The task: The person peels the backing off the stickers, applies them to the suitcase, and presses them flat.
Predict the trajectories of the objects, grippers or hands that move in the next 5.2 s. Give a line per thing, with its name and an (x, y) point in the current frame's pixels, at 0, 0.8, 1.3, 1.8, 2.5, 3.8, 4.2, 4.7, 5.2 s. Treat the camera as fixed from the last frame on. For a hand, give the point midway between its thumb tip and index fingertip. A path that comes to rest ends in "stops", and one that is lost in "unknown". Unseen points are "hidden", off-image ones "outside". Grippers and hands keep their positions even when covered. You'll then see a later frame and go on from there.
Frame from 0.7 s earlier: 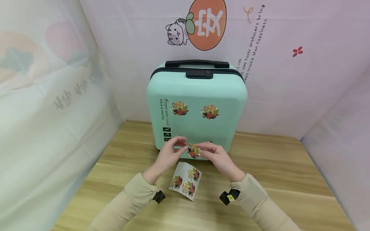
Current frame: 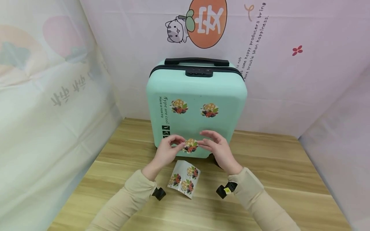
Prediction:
round fruit-and-flower sticker: (190, 146) (184, 132) (181, 130) (179, 125) (177, 123) stops
left hand: (189, 142) (182, 129) (180, 125) (179, 122) (178, 122) (177, 121) (179, 120) (179, 120) (175, 121)
right hand: (205, 135) (193, 129) (189, 129) (186, 125) (184, 125) (184, 126) (186, 123) stops

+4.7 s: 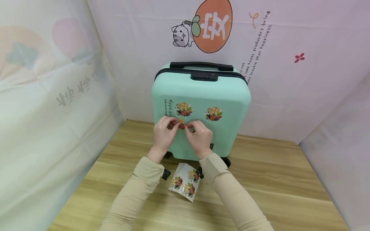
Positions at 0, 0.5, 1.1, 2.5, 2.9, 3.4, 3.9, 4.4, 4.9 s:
left hand: (183, 122) (179, 123) (166, 117) (173, 100) stops
right hand: (190, 126) (190, 126) (195, 126) (180, 137) unknown

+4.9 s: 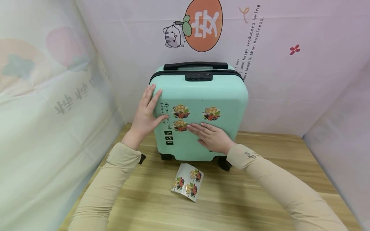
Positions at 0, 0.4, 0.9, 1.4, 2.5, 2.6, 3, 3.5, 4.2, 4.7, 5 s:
left hand: (168, 104) (168, 104) (167, 105) (168, 104) (168, 104) (168, 104) (168, 105) (168, 105) (168, 104) (168, 107) (169, 115)
right hand: (196, 136) (190, 141) (181, 138) (182, 133) (182, 142) (183, 141) (192, 137) (181, 141) (182, 134) (190, 148) (193, 154)

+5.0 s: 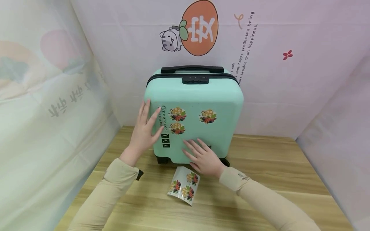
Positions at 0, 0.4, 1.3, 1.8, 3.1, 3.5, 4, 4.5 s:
white sticker backing sheet: (184, 185) (184, 185) (184, 185) (185, 186) (186, 180) (188, 165) (190, 163) (191, 162)
round fruit-and-flower sticker: (175, 186) (175, 186) (175, 186) (175, 187) (179, 177) (185, 163) (185, 160) (185, 160)
left hand: (165, 118) (166, 139) (176, 176) (175, 185) (179, 174) (187, 161) (186, 155) (185, 152)
right hand: (190, 157) (195, 171) (188, 186) (189, 189) (191, 170) (194, 161) (197, 161) (196, 156)

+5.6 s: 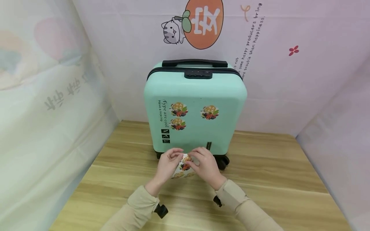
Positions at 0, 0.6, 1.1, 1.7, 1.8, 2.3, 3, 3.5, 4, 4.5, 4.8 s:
white sticker backing sheet: (187, 165) (191, 159) (190, 159) (189, 161) (188, 162) (184, 176) (187, 180) (188, 179) (184, 179) (186, 186) (186, 186)
round fruit-and-flower sticker: (186, 163) (187, 162) (185, 161) (185, 162) (184, 163) (182, 173) (191, 165) (195, 158) (201, 155) (197, 159) (195, 159)
left hand: (187, 153) (186, 151) (184, 151) (182, 148) (181, 148) (179, 160) (178, 170) (174, 170) (174, 164) (186, 152) (192, 151)
right hand: (190, 159) (191, 159) (190, 157) (189, 159) (188, 161) (188, 171) (196, 165) (203, 157) (208, 153) (204, 157) (202, 157)

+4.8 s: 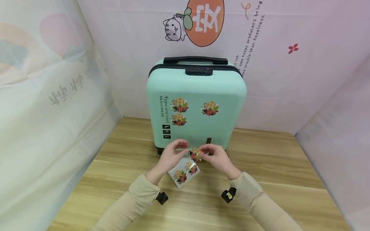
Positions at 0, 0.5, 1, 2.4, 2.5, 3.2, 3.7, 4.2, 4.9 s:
round fruit-and-flower sticker: (195, 154) (195, 153) (193, 148) (207, 127) (207, 126) stops
left hand: (192, 146) (194, 152) (191, 145) (206, 126) (206, 126) (207, 124) (207, 124) (205, 126) (200, 128)
right hand: (202, 153) (200, 150) (205, 142) (213, 126) (213, 126) (214, 124) (214, 124) (215, 124) (224, 124)

